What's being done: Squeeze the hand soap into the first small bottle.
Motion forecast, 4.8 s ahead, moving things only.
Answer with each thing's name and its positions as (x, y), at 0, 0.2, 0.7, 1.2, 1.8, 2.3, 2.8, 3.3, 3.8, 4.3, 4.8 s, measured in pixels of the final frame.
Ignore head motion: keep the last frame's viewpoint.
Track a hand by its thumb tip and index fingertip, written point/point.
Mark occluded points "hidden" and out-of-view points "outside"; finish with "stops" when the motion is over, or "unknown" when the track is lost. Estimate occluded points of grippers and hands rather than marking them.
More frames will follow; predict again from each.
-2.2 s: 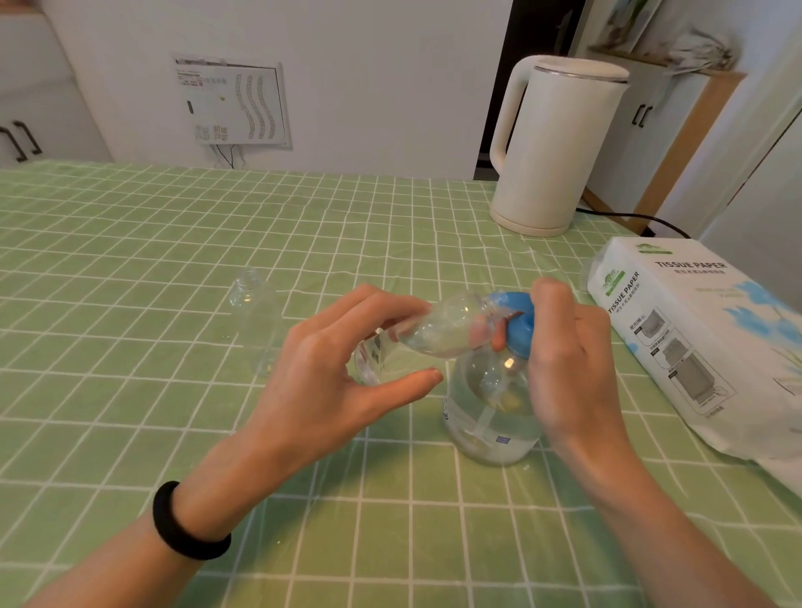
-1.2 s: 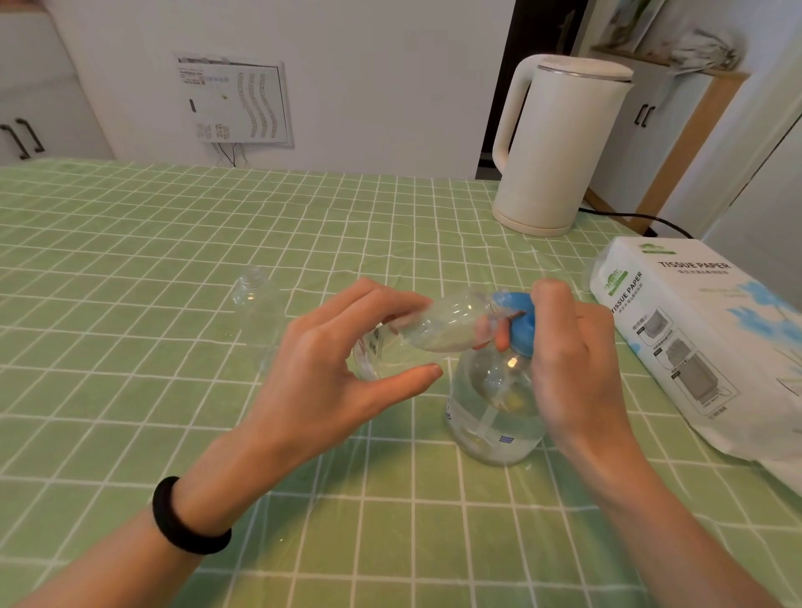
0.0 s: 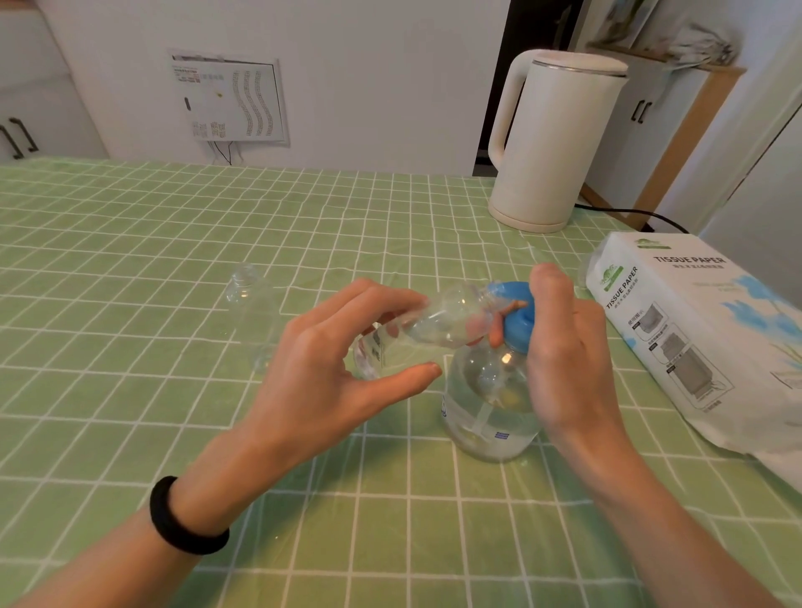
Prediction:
right hand: (537, 271)/(501, 352) (540, 264)/(499, 354) (540, 266)/(498, 351) (541, 268)/(500, 352) (544, 265)/(498, 354) (548, 261)/(496, 350) (540, 272)/(499, 351) (539, 276)/(503, 352) (538, 278)/(500, 349) (562, 258)/(492, 350) (539, 263)/(494, 349)

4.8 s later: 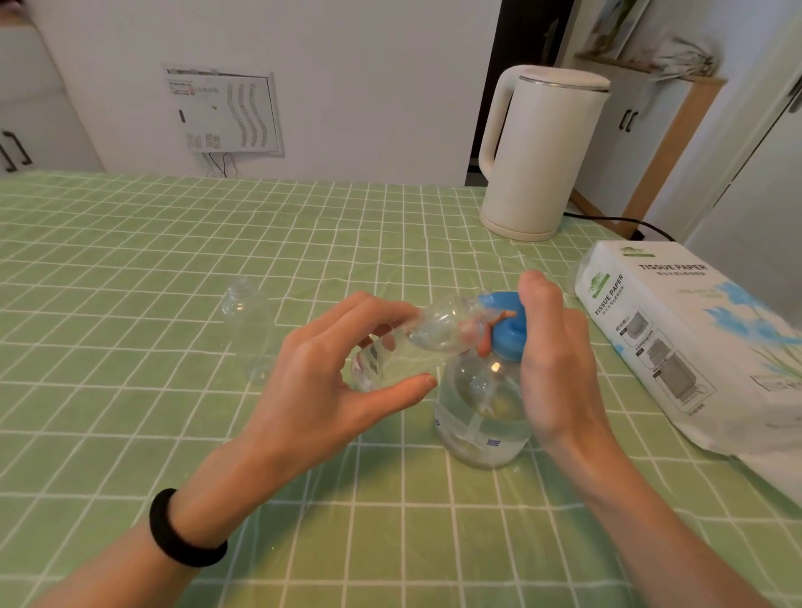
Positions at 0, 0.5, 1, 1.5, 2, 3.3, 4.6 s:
right hand: (525, 275)/(484, 358) (517, 197)/(474, 264) (481, 221)/(454, 299) (482, 263)/(465, 312) (473, 268)/(453, 318) (467, 276)/(446, 310) (468, 258)/(453, 295)

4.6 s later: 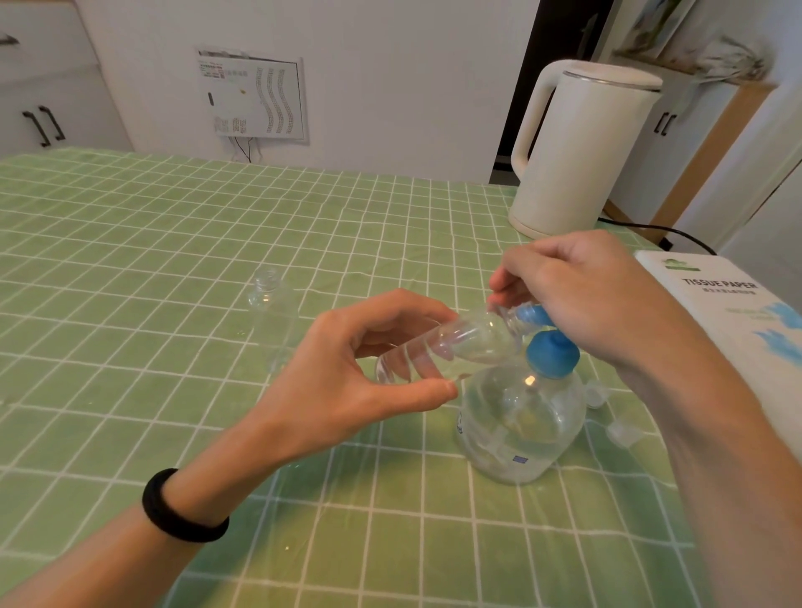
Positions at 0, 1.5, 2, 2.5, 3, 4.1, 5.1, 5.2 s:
right hand: (507, 262)/(489, 300) (498, 283)/(473, 319) (495, 283)/(475, 328) (480, 282)/(462, 321) (489, 272)/(469, 309) (486, 272)/(467, 305) (495, 264)/(477, 306) (494, 261)/(476, 301)

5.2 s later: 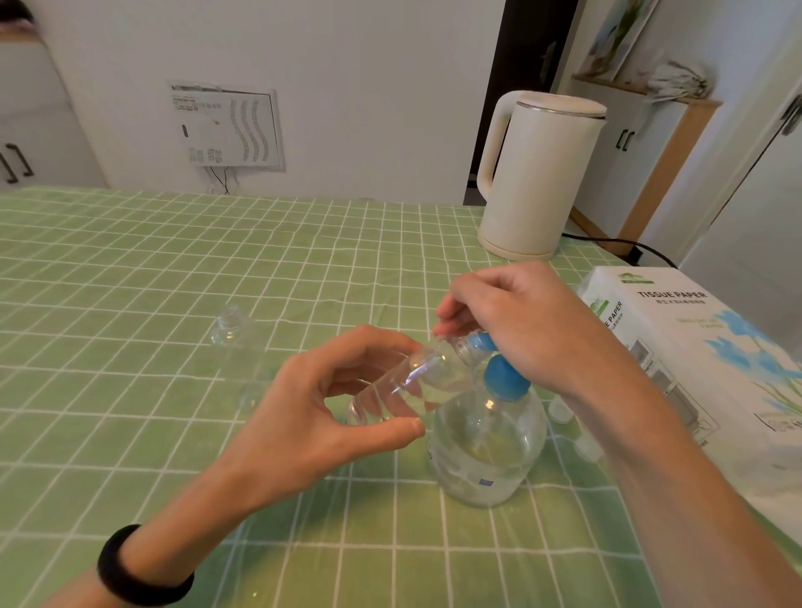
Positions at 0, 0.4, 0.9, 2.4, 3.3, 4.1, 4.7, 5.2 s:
left hand: (421, 418)/(420, 346) (422, 418)/(423, 349) (422, 416)/(419, 346) (426, 421)/(424, 345) (429, 426)/(426, 350) stops
right hand: (451, 288)/(437, 327) (455, 303)/(435, 338) (450, 308)/(427, 338) (456, 269)/(436, 297) (451, 299)/(436, 340) (471, 307)/(443, 332) (460, 300)/(439, 337) (462, 308)/(438, 335)

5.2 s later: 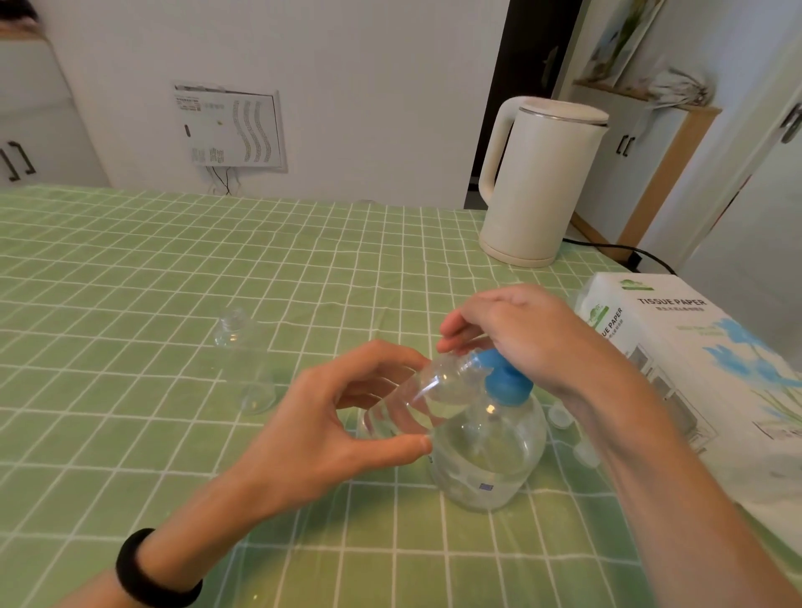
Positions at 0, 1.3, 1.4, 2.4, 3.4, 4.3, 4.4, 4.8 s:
right hand: (464, 314)/(440, 340) (473, 299)/(446, 321) (471, 285)/(445, 310) (469, 300)/(444, 322) (466, 286)/(445, 310) (467, 294)/(444, 320) (467, 284)/(448, 315) (460, 303)/(440, 326)

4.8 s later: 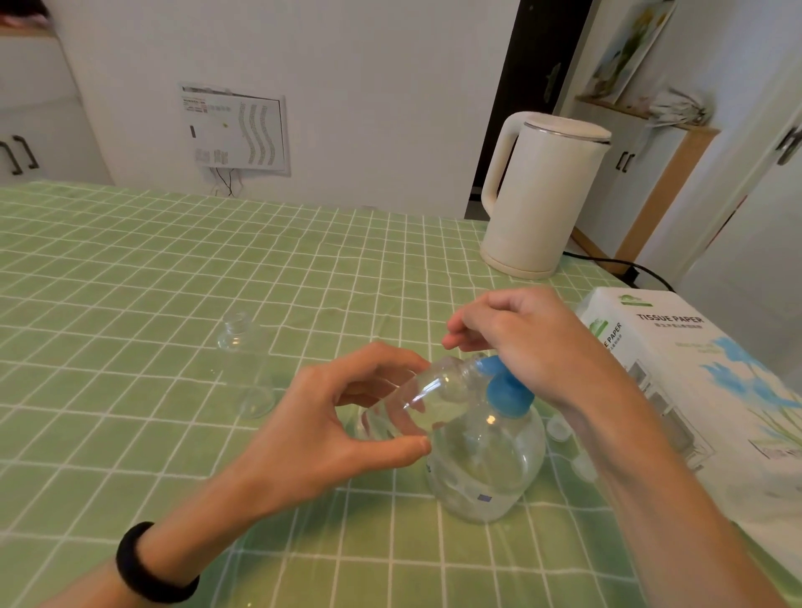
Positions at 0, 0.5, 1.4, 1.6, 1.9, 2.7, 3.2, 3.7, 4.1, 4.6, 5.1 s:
small clear plastic bottle: (420, 402) (421, 399) (421, 397) (421, 397) (419, 404) (420, 402) (420, 403) (418, 401) (421, 404) (415, 390) (339, 348)
left hand: (427, 436)/(430, 360) (429, 434)/(430, 354) (425, 434)/(425, 357) (424, 435)/(425, 357) (428, 438)/(429, 362) (425, 441)/(426, 363) (422, 440)/(426, 364) (422, 439)/(427, 362) (424, 439)/(427, 364) (417, 429)/(415, 360) (344, 373)/(346, 332)
right hand: (463, 313)/(442, 336) (468, 307)/(445, 328) (520, 325)/(469, 384) (515, 329)/(489, 407) (505, 340)/(483, 411) (516, 333)/(489, 411) (513, 340)/(486, 411) (516, 339)/(489, 410) (514, 337)/(485, 412) (542, 318)/(482, 412) (541, 325)/(484, 408)

